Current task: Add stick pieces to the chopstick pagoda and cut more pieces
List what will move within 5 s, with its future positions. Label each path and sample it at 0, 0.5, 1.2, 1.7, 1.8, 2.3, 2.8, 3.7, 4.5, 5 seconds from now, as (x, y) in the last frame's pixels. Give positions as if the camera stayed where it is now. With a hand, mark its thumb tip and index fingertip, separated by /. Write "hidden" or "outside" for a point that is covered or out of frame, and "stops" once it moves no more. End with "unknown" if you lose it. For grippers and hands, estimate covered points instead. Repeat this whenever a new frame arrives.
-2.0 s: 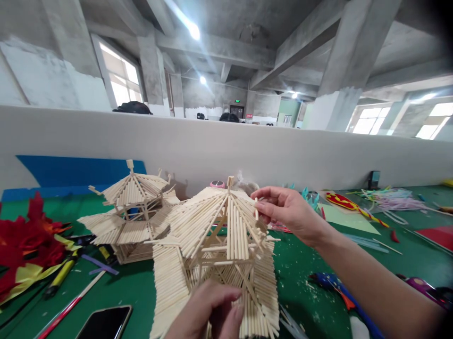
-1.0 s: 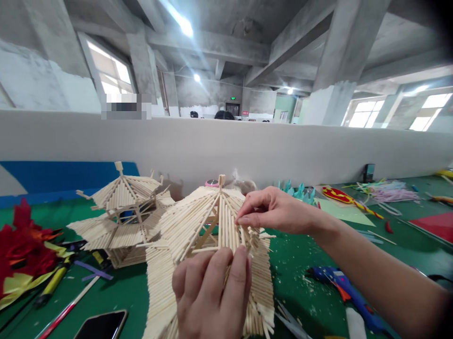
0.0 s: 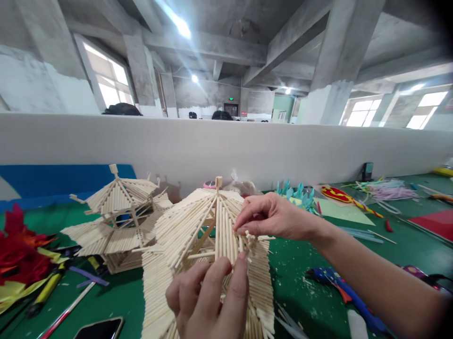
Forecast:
short wooden stick piece: (241, 243) (242, 247) (242, 251) (242, 250) (242, 249) (241, 250) (241, 250) (242, 250) (243, 255) hidden
left hand: (234, 266)/(242, 256) (231, 268)/(239, 262) (231, 266)/(229, 256) (230, 263)/(231, 257) (230, 262)/(231, 257) (230, 263)/(232, 258) (230, 264)/(231, 260) (230, 265)/(230, 255) (221, 281)/(216, 280) outside
right hand: (241, 234)/(235, 233) (248, 235)/(249, 227) (259, 253)/(251, 229) (254, 259)/(244, 234) (252, 261)/(243, 237) (250, 260)/(240, 241) (249, 261)/(238, 241) (252, 262)/(239, 240) (285, 262)/(282, 236) outside

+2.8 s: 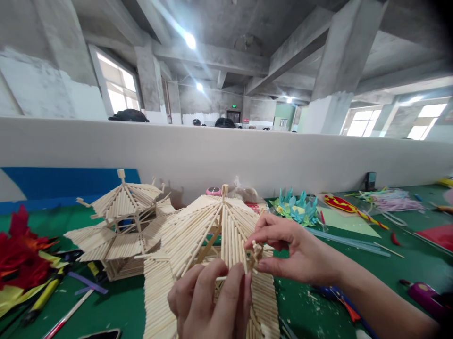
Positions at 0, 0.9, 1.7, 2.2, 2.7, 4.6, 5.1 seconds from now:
left hand: (236, 275)/(238, 270) (237, 275)/(237, 265) (228, 293)/(224, 291) outside outside unknown
right hand: (257, 271)/(245, 251) (259, 274)/(246, 250) (293, 275)/(289, 247) outside outside unknown

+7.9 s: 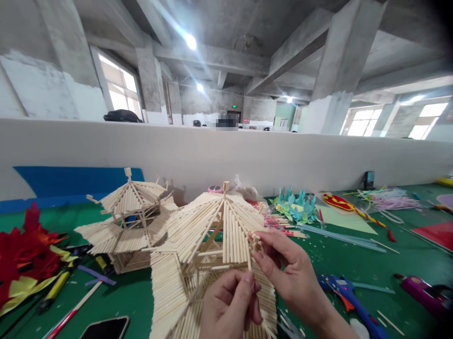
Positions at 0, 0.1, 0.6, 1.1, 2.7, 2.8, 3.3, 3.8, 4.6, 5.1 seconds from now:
short wooden chopstick piece: (249, 257) (249, 258) (249, 255) (251, 253) (253, 252) (254, 253) (260, 289) outside outside outside
left hand: (256, 273)/(258, 294) (256, 274)/(258, 293) (256, 265)/(260, 278) (256, 262)/(258, 276) (256, 260)/(260, 273) (257, 260)/(260, 272) (268, 301)/(267, 306) outside outside outside
right hand: (256, 255)/(250, 242) (255, 254)/(248, 242) (257, 253)/(249, 246) (256, 253)/(249, 246) (281, 251)/(272, 234) (282, 252)/(273, 234) (301, 265)/(292, 250) outside/(389, 333) outside outside

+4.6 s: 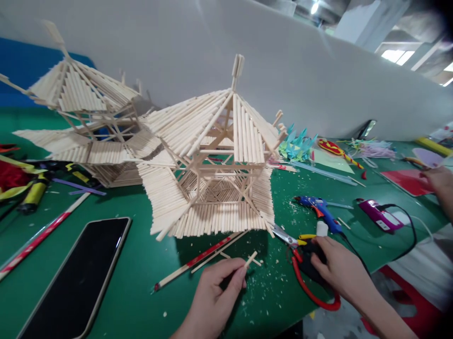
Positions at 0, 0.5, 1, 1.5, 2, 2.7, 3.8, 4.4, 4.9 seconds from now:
red and yellow scissors: (303, 252) (316, 278) (292, 293) (284, 291) (282, 286) (278, 280) (278, 288) stops
short wooden chopstick piece: (250, 261) (244, 252) (247, 257) (249, 262) (246, 259) (245, 257) (246, 263) (249, 268) (249, 268)
left hand: (246, 271)/(250, 284) (243, 261)/(247, 271) (246, 263)/(249, 271) (245, 271)/(250, 274) (242, 268)/(247, 272) (239, 266)/(244, 267) (240, 270)/(244, 287) (243, 277)/(249, 290) (240, 280)/(246, 288)
right hand: (315, 251)/(311, 246) (338, 303)/(326, 273) (304, 329)/(289, 277) (295, 331)/(281, 277) (290, 321)/(278, 278) (282, 307)/(273, 270) (280, 321)/(272, 284) stops

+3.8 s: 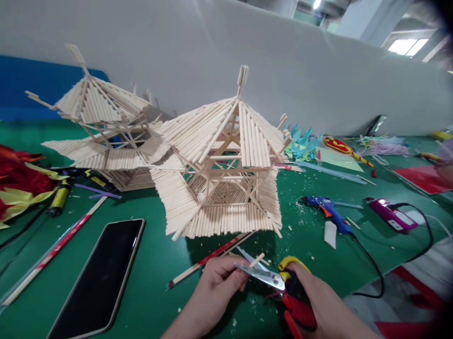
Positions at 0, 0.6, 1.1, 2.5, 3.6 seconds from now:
red and yellow scissors: (287, 286) (288, 290) (289, 289) (311, 243) (318, 247)
short wooden chopstick piece: (256, 262) (258, 266) (258, 267) (261, 262) (254, 283)
left hand: (250, 268)/(254, 285) (253, 275)/(259, 287) (250, 278)/(256, 286) (257, 267)/(261, 278) (238, 296)/(248, 290)
right hand: (290, 318)/(281, 282) (289, 320)/(282, 286) (290, 319)/(284, 284) (319, 258)/(322, 238) (265, 285)/(256, 287)

